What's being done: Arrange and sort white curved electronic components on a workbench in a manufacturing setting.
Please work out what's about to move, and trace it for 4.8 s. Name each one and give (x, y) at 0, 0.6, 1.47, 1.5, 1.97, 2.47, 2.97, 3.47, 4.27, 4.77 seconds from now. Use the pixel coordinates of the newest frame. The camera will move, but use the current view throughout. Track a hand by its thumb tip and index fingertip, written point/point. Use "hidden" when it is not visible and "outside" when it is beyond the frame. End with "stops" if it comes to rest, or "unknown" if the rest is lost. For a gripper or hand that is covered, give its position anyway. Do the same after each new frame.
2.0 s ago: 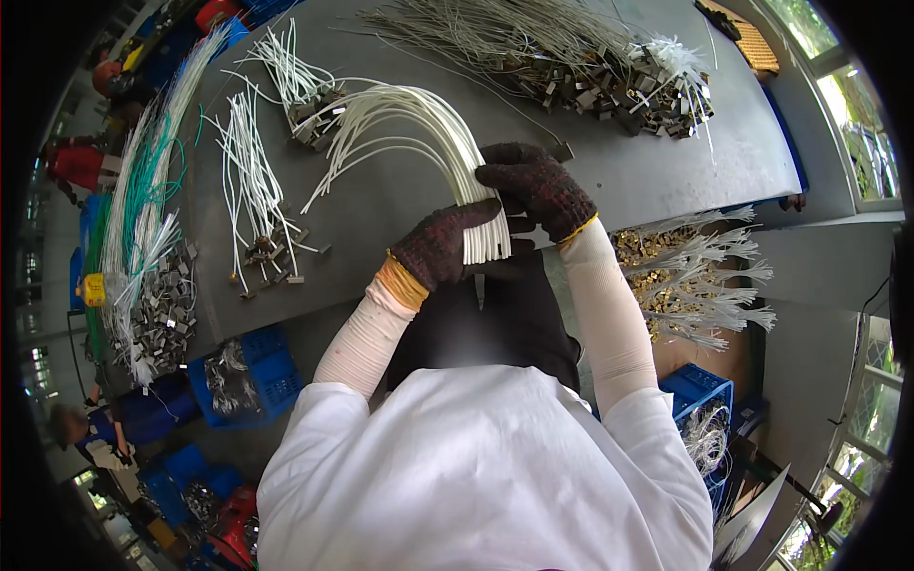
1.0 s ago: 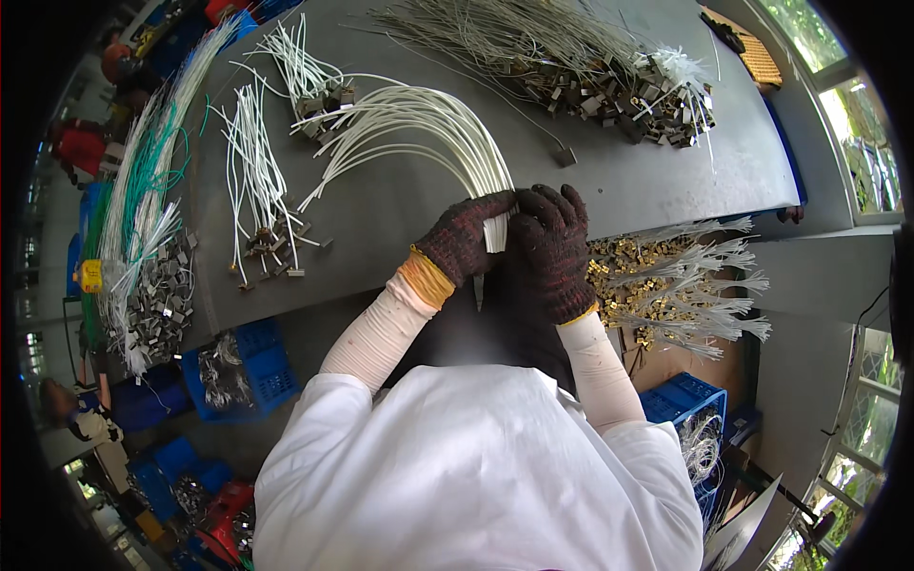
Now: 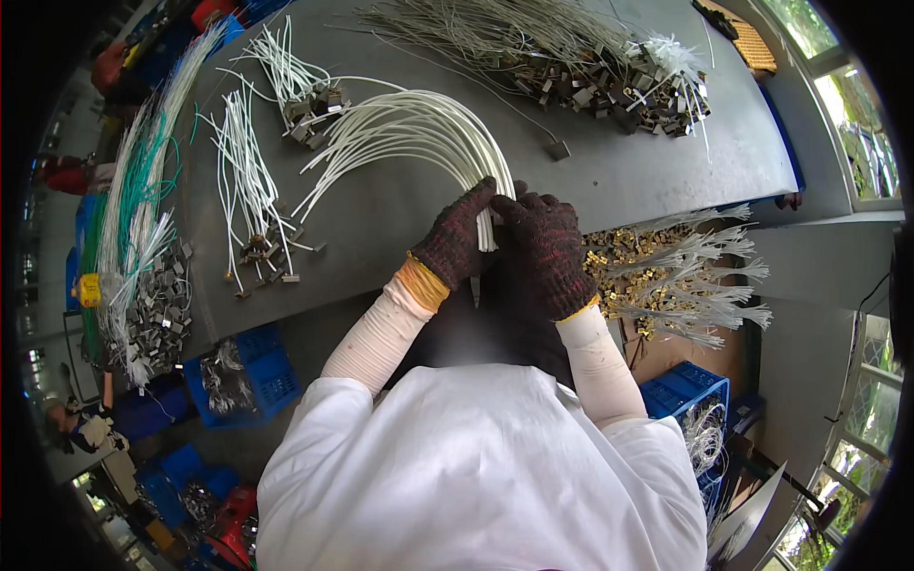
bundle of white curved sleeves: (424, 120) (424, 120) (388, 70) (384, 76) (382, 99) (401, 118) (389, 120) (394, 107) (364, 85) (233, 112)
wire with metal block: (463, 74) (463, 74) (463, 74) (463, 74) (463, 74) (463, 74) (463, 74) (463, 74) (463, 74) (449, 57)
left hand: (491, 186)/(524, 188) (505, 204)/(518, 190) (473, 202)/(477, 180) (472, 205)/(476, 178) (468, 200)/(473, 186) (512, 175)/(518, 167) (487, 216)/(501, 207) (497, 228)/(508, 194) (450, 126)/(460, 114) (370, 133)/(379, 126)
right hand: (503, 228)/(496, 202) (506, 221)/(504, 204) (435, 181)/(431, 159) (430, 181)/(425, 157) (430, 174)/(426, 170) (513, 167)/(514, 154) (509, 89)/(501, 73) (514, 202)/(513, 187) (583, 195)/(580, 177) (551, 163)/(553, 154)

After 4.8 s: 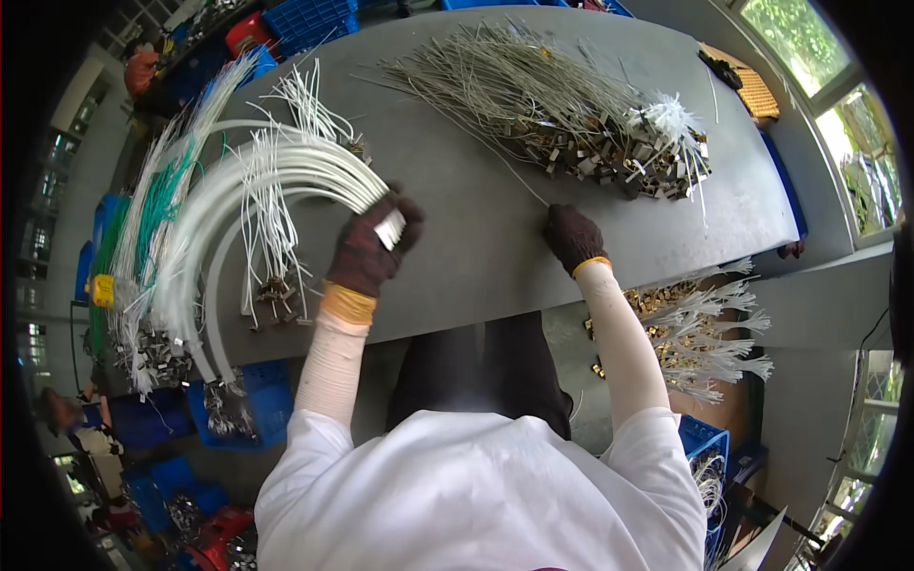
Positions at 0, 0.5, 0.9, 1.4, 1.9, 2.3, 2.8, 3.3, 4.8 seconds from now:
bundle of white curved sleeves: (264, 160) (373, 197) (375, 205) (352, 212) (349, 201) (347, 184) (348, 189) (356, 191) (377, 193)
wire with metal block: (464, 126) (467, 209) (474, 223) (463, 214) (490, 269) (519, 306) (528, 310) (534, 316) (428, 174)
left hand: (388, 196)/(396, 189) (477, 232)/(483, 231) (482, 230)/(486, 231) (480, 224)/(485, 229) (479, 221)/(484, 216) (458, 190)/(463, 184) (458, 188)/(463, 183) (468, 200)/(474, 197) (476, 254)/(482, 253)
right hand: (556, 228)/(558, 220) (522, 320)/(514, 307) (538, 324)/(537, 317) (533, 327)/(529, 311) (572, 374)/(569, 377) (592, 430)/(590, 431) (599, 444)/(598, 444) (598, 446)/(596, 445) (545, 177)/(551, 152)

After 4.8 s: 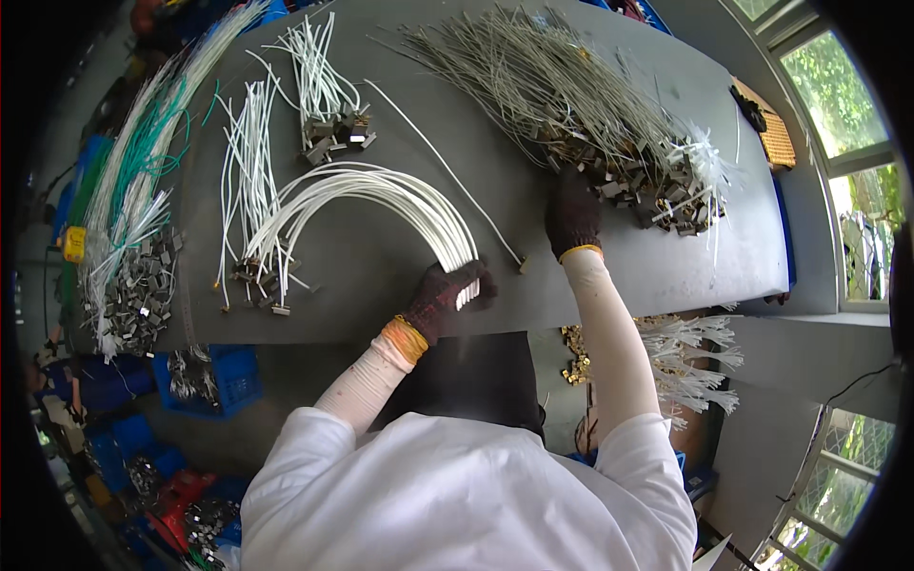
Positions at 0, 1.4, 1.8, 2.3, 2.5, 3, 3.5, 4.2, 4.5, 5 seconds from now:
bundle of white curved sleeves: (374, 183) (379, 168) (375, 170) (371, 169) (373, 176) (406, 210) (387, 219) (375, 187) (373, 181) (393, 185)
wire with metal block: hidden (544, 356) (543, 354) (535, 350) (539, 352) (480, 239) (449, 242) (436, 159) stops
left hand: (476, 267)/(481, 265) (488, 204)/(494, 200) (488, 208)/(496, 205) (482, 216)/(491, 210) (485, 222)/(491, 217) (508, 302)/(517, 290) (493, 313)/(510, 292) (472, 267)/(479, 274) (470, 257)/(479, 259) (518, 230)/(525, 226)
right hand: (557, 189)/(569, 164) (569, 460)/(567, 460) (574, 462)/(572, 461) (574, 461)/(574, 459) (577, 456)/(577, 454) (534, 372)/(533, 355) (521, 305)/(516, 287) (547, 182)/(545, 166) (553, 186)/(549, 175) (538, 302)/(533, 294)

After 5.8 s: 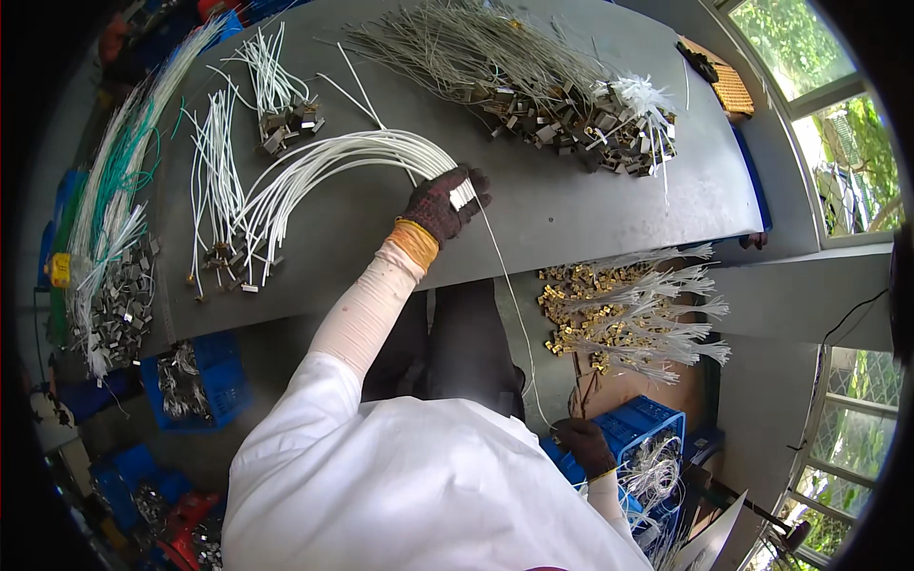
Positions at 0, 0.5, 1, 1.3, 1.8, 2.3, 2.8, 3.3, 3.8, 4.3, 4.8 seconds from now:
bundle of white curved sleeves: (350, 148) (338, 142) (357, 158) (334, 170) (352, 166) (319, 148) (337, 144) (364, 160) (321, 140) (329, 139) (336, 175)
wire with metal block: (516, 303) (516, 296) (444, 188) (393, 165) (425, 144) (371, 143) stops
wire with metal block: hidden hidden hidden hidden hidden hidden (465, 111) (511, 262) (494, 292) (494, 293) (403, 149)
left hand: (463, 171)/(469, 168) (448, 157)/(455, 154) (463, 226)/(472, 218) (440, 228)/(453, 222) (456, 254)/(474, 229) (420, 211)/(423, 210) (433, 199)/(445, 196) (468, 201)/(476, 199) (422, 151)/(427, 145) (431, 163)/(437, 160) (451, 246)/(461, 233)
right hand: (560, 428)/(555, 428) (566, 431)/(561, 430) (526, 342)/(522, 345) (489, 268)/(475, 270) (469, 262)/(465, 261) (485, 201)/(490, 194) (515, 180)/(521, 174) (566, 393)/(566, 385) (564, 418)/(563, 413) (558, 414)/(558, 412) (488, 292)/(489, 266)

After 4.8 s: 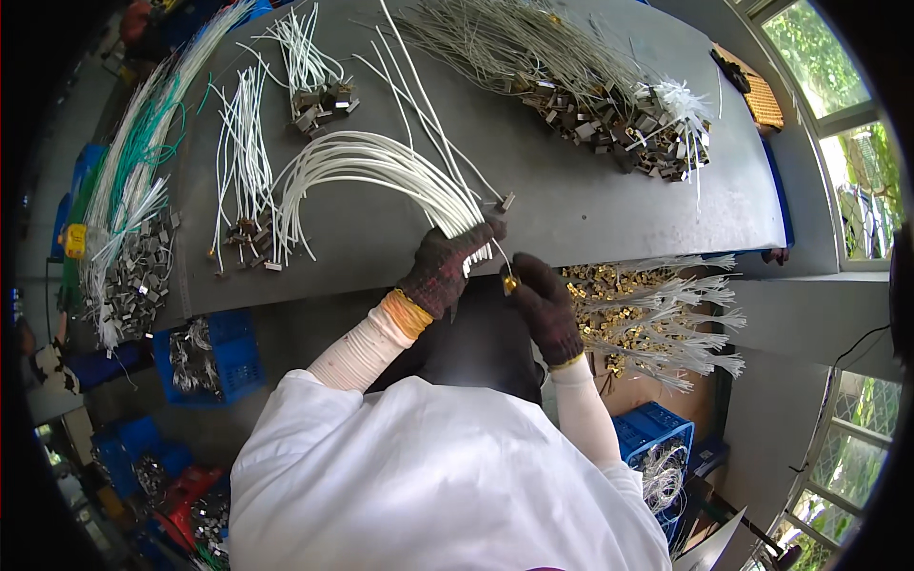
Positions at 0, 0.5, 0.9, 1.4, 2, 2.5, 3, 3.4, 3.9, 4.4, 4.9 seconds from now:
bundle of white curved sleeves: (371, 157) (366, 141) (356, 134) (369, 132) (355, 142) (375, 138) (438, 169) (426, 126) (381, 117) (379, 117) (403, 153)
wire with metal block: (443, 136) (429, 126) (448, 116) stops
wire with metal block: hidden hidden hidden hidden hidden hidden (552, 211) (560, 314) (546, 288) (540, 289) (469, 139)
left hand: (485, 236)/(496, 225) (466, 224)/(484, 204) (456, 208)/(461, 212) (466, 198)/(472, 199) (482, 232)/(485, 219) (497, 233)/(497, 213) (544, 260)/(550, 251) (540, 189)/(545, 182) (494, 149)/(498, 144) (487, 146)/(495, 145) (505, 250)/(511, 243)
right hand: (518, 286)/(520, 260) (504, 242)/(507, 215) (539, 185)/(555, 162) (538, 138)/(547, 126) (524, 109)/(542, 104) (532, 136)/(539, 126) (575, 365)/(568, 355) (574, 443)/(570, 439) (569, 428)/(565, 425) (569, 436)/(565, 433) (534, 308)/(534, 284)

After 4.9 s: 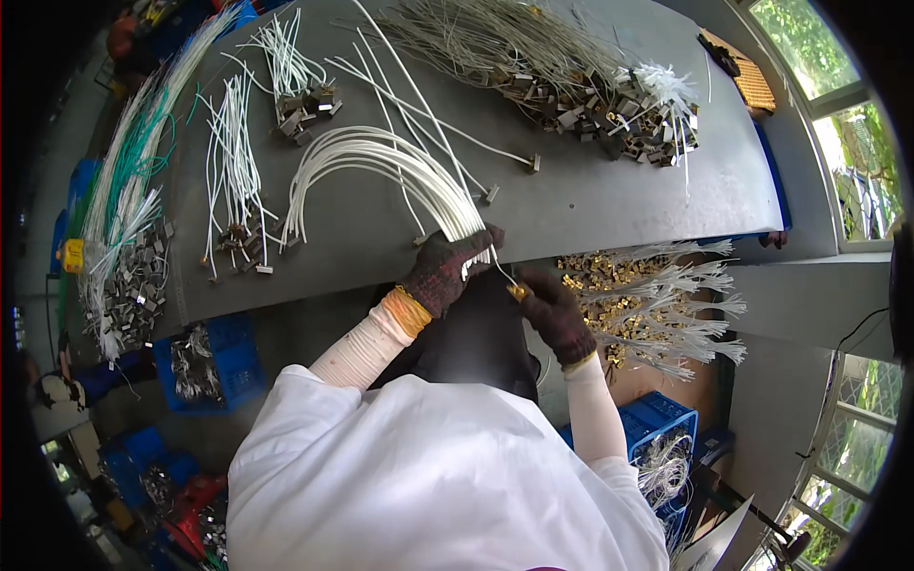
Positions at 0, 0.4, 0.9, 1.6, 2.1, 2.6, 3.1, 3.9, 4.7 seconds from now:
bundle of white curved sleeves: (383, 151) (364, 151) (358, 123) (376, 147) (395, 126) (374, 121) (392, 115) (476, 130) (370, 112)
wire with metal block: (440, 131) (377, 115) (418, 116) (439, 112) (439, 108) (451, 91) stops
wire with metal block: hidden hidden hidden hidden hidden hidden (570, 119) (585, 316) (554, 292)
left hand: (489, 242)/(496, 235) (460, 247)/(478, 223) (464, 202)/(473, 189) (479, 234)/(494, 211) (481, 223)/(494, 212) (455, 188)/(460, 194) (472, 186)/(483, 187) (570, 209)/(575, 207) (472, 130)/(472, 126)
right hand: (523, 300)/(523, 276) (486, 262)/(493, 221) (500, 273)/(507, 239) (494, 257)/(502, 228) (496, 243)/(504, 218) (548, 141)/(558, 132) (560, 159)/(567, 150) (563, 438)/(559, 428) (561, 433)/(556, 426)

